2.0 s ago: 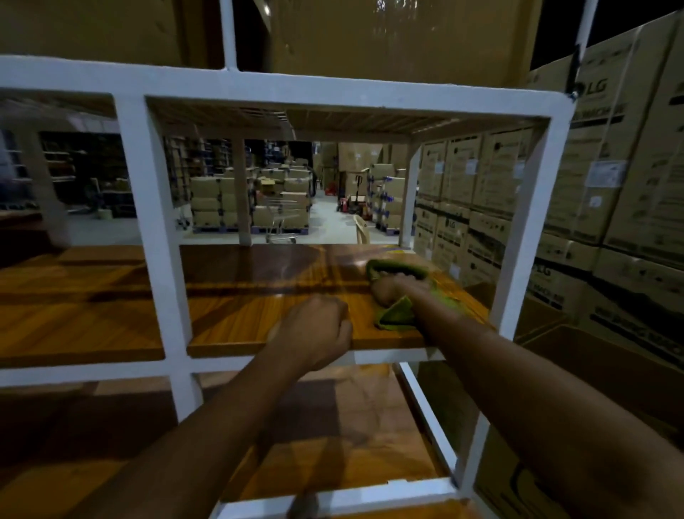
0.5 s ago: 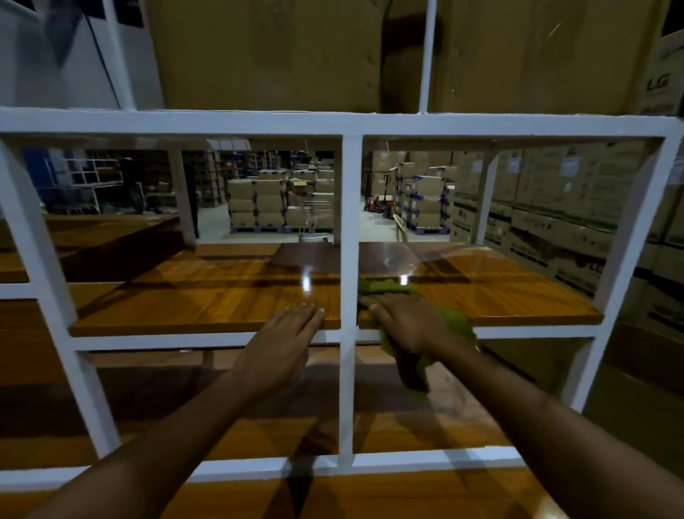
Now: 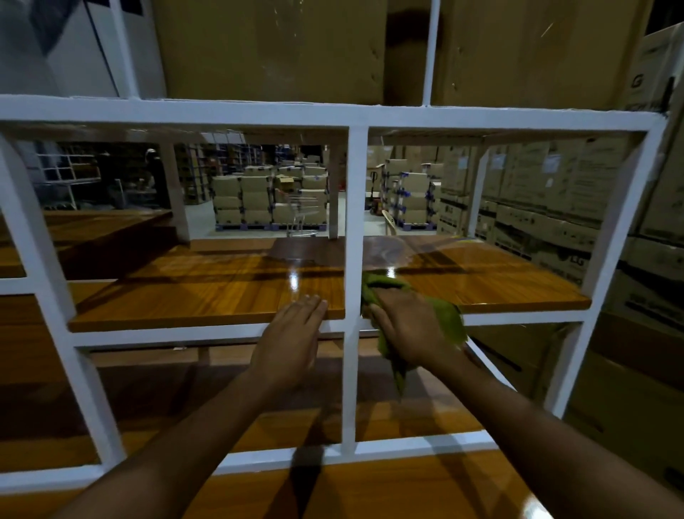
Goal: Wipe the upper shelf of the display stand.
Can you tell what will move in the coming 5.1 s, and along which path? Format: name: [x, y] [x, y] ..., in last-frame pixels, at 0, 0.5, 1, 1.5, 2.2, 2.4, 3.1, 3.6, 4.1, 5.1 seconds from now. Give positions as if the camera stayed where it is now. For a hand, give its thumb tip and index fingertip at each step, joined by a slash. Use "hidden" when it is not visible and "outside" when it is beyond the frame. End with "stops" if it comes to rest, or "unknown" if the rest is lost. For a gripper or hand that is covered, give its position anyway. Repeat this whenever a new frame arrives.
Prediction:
green cleaning cloth: [411, 321] [333, 311] [310, 312] [293, 323] [305, 320] [285, 319] [198, 325] [167, 331] [166, 340] [200, 336]
left hand: [317, 333]/[327, 296] [271, 352]/[293, 312] [184, 343]/[195, 307] [176, 343]/[181, 311] [153, 329]/[157, 312] [150, 325]/[155, 312] [88, 336]/[97, 311] [63, 333]/[83, 307] [72, 352]/[76, 316] [76, 360]/[93, 314]
right hand: [375, 303]/[372, 307] [315, 329]/[307, 318] [280, 282]/[293, 300] [281, 292]/[290, 309] [284, 285]/[295, 301] [242, 285]/[255, 293] [151, 294]/[176, 291] [123, 297]/[134, 288] [132, 287]/[159, 301] [179, 294]/[188, 307]

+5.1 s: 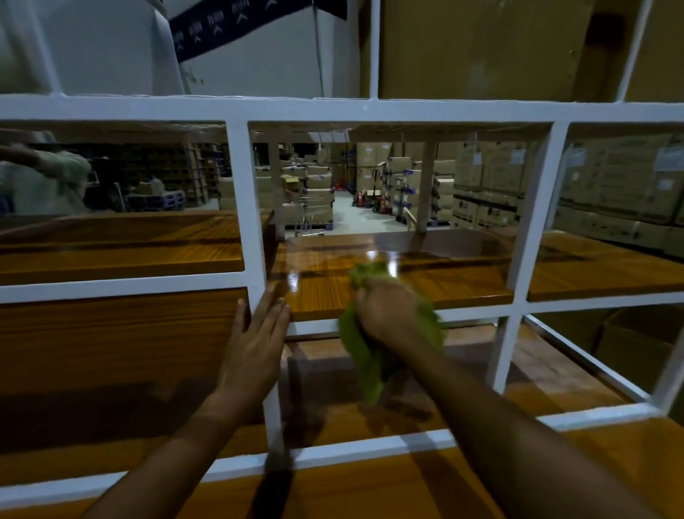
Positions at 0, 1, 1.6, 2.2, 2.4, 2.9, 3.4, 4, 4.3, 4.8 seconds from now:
green cleaning cloth: [385, 324] [306, 347] [186, 294] [188, 292] [219, 288] [200, 291] [77, 319] [71, 316] [136, 311] [116, 321]
left hand: [268, 351]/[282, 306] [207, 342]/[222, 287] [103, 326]/[104, 279] [97, 312]/[104, 278] [100, 312]/[103, 275] [62, 314]/[65, 272] [5, 312]/[7, 271] outside outside outside
right hand: [362, 285]/[364, 298] [284, 295]/[280, 311] [185, 261]/[182, 247] [138, 242]/[167, 253] [183, 238]/[201, 249] [181, 244]/[196, 257] [62, 265]/[82, 269] [58, 257]/[70, 274] [121, 265]/[147, 263] [106, 273]/[126, 270]

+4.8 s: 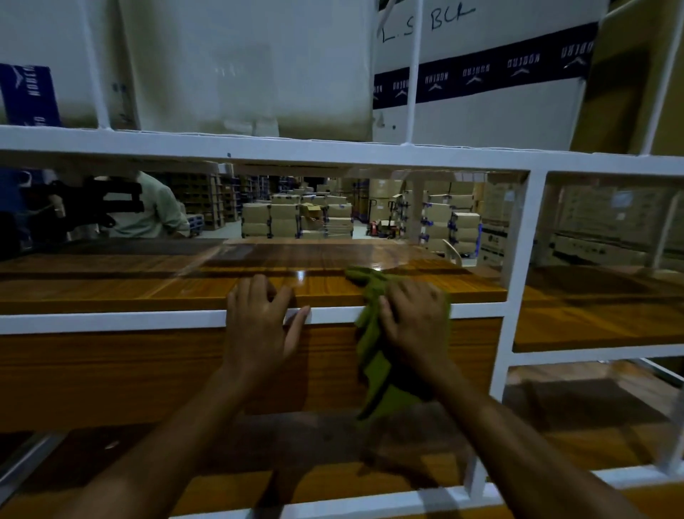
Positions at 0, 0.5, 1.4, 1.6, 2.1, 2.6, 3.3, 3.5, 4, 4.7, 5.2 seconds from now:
green cleaning cloth: [393, 345] [399, 327] [422, 331] [389, 334] [385, 333] [298, 330] [278, 334] [282, 343] [268, 333] [187, 335] [238, 325]
left hand: [303, 308]/[286, 300] [304, 306]/[286, 300] [300, 310]/[286, 303] [295, 312]/[286, 300] [276, 317]/[271, 296] [233, 313]/[229, 300] [219, 317]/[218, 298] [211, 320]/[217, 293] [191, 327]/[198, 292] [105, 336]/[127, 294] [50, 337]/[91, 296]
right hand: [388, 298]/[389, 296] [367, 267]/[379, 291] [407, 302]/[404, 292] [345, 302]/[350, 291] [352, 274]/[365, 282] [257, 271]/[269, 290] [240, 276]/[254, 292] [267, 320]/[270, 291] [233, 274]/[249, 293] [152, 283]/[174, 297] [185, 269]/[209, 283]

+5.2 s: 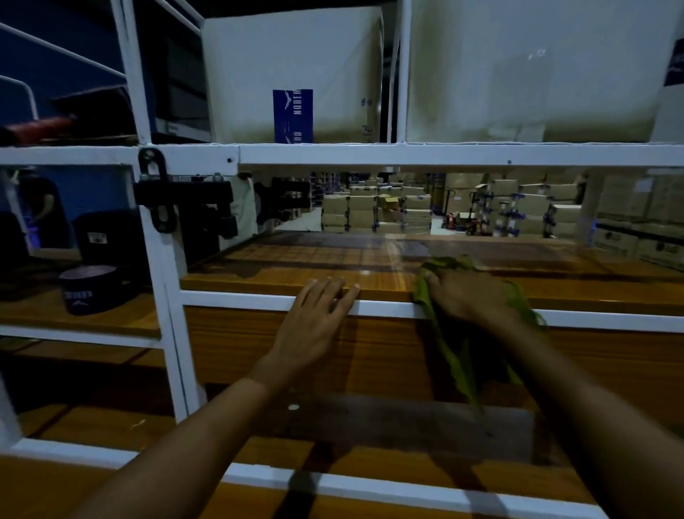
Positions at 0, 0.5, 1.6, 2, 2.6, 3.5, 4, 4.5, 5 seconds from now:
green cleaning cloth: [470, 321] [425, 327] [408, 325] [328, 318] [275, 318] [269, 330] [231, 335] [229, 349] [300, 349]
left hand: [331, 318]/[349, 285] [323, 328]/[332, 284] [289, 319]/[286, 281] [287, 326]/[278, 281] [232, 317]/[222, 282] [183, 316]/[182, 283] [190, 337]/[186, 301] [198, 352]/[193, 316] [229, 354]/[223, 315]
right hand: [423, 266]/[428, 279] [393, 304]/[391, 285] [375, 290]/[376, 293] [302, 269]/[314, 286] [249, 265]/[268, 282] [246, 318]/[250, 281] [216, 351]/[212, 313] [205, 359]/[211, 325] [281, 332]/[293, 319]

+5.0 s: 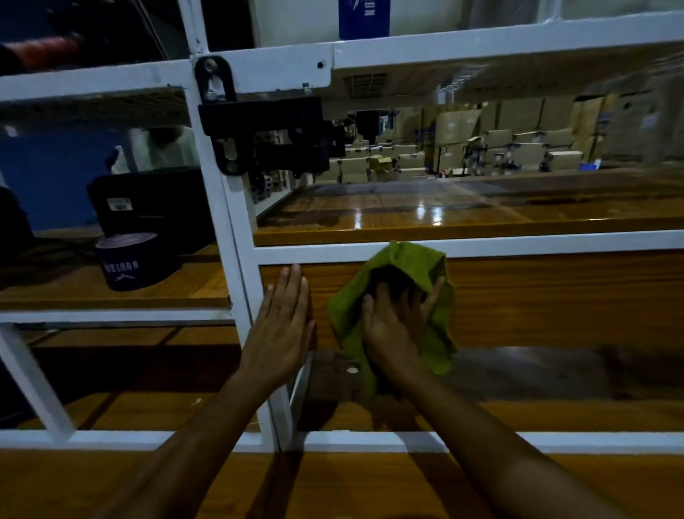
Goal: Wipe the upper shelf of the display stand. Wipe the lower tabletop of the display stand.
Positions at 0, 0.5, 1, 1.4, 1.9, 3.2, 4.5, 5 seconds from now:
green cleaning cloth: [393, 305] [484, 310] [544, 324] [569, 318] [635, 302] outside hidden outside
left hand: [313, 318]/[303, 274] [372, 312]/[366, 266] [464, 302]/[470, 259] [496, 299]/[504, 254] [523, 297]/[536, 255] outside unknown
right hand: [370, 287]/[378, 273] [460, 287]/[474, 264] [533, 298]/[550, 283] [551, 287]/[572, 273] [647, 260]/[672, 261] outside unknown

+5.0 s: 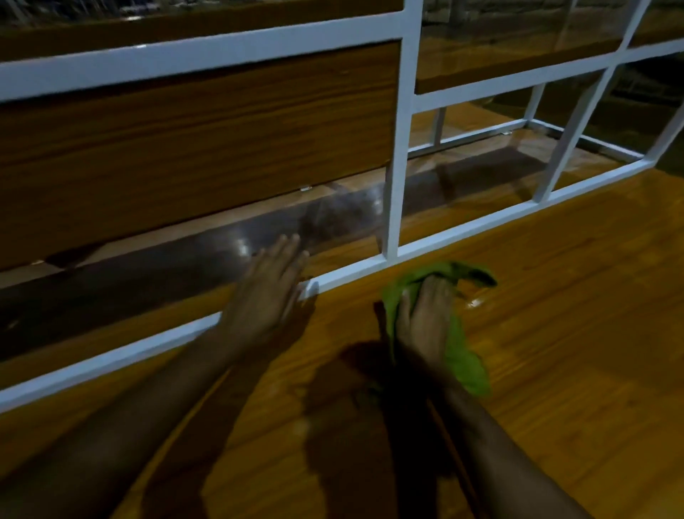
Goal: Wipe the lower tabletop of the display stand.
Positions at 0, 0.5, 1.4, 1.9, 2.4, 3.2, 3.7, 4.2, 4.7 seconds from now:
green cleaning cloth: [436, 319] [381, 317] [382, 341] [360, 409] [363, 477] outside outside outside outside
left hand: [304, 289]/[304, 261] [280, 340]/[273, 320] [267, 401]/[263, 367] [242, 479]/[237, 440] outside/[246, 480] outside outside outside outside
right hand: [404, 290]/[429, 276] [334, 296]/[368, 278] [333, 320]/[352, 294] [312, 408]/[319, 366] [297, 466]/[320, 412] outside/[395, 486] outside outside outside

